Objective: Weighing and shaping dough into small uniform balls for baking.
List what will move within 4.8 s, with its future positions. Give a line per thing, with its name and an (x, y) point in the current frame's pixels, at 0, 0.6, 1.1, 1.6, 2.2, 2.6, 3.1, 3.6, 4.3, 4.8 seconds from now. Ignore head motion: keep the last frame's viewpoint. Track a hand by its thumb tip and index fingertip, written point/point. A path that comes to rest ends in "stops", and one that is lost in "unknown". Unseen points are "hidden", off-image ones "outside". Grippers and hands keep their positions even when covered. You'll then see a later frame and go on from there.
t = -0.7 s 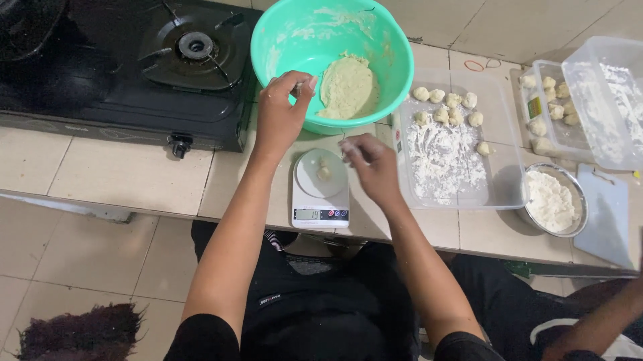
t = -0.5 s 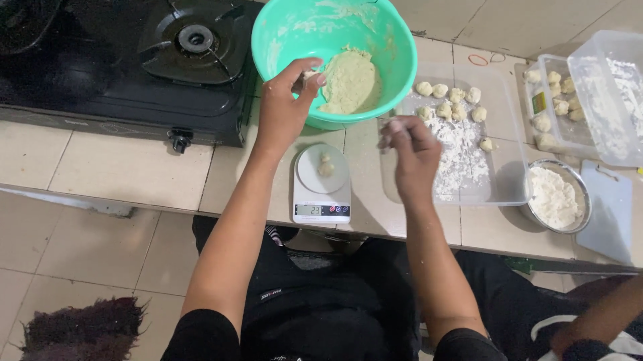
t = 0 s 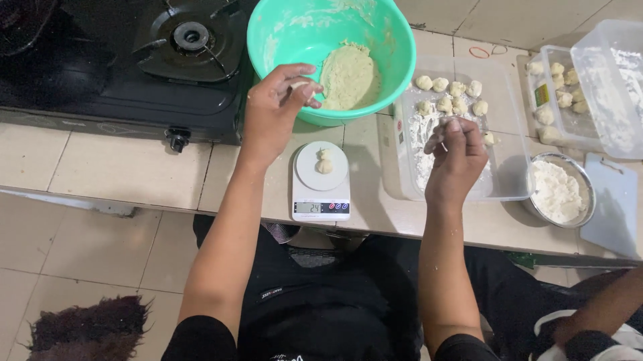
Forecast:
small strip of dough: (299, 86) (348, 148) (345, 151) (306, 143) (300, 150) (301, 150) (303, 149) (304, 151) (318, 156) (326, 156)
tiny pinch of dough: hidden hidden hidden (354, 147) (332, 158) (331, 158) (332, 158) hidden hidden hidden
left hand: (313, 84)/(315, 72) (357, 154)/(351, 144) (343, 152)/(342, 147) (301, 143)/(304, 136) (301, 150)/(301, 143) (301, 150)/(301, 145) (303, 151)/(302, 145) (301, 150)/(300, 143) (309, 148)/(313, 148) (317, 150)/(321, 155)
right hand: (450, 125)/(443, 127) (350, 154)/(354, 143) (362, 152)/(361, 146) (355, 153)/(351, 142) (328, 160)/(331, 149) (335, 163)/(327, 153) (331, 164)/(335, 152) (340, 154)/(339, 147) (340, 162)/(347, 141) (337, 161)/(336, 155)

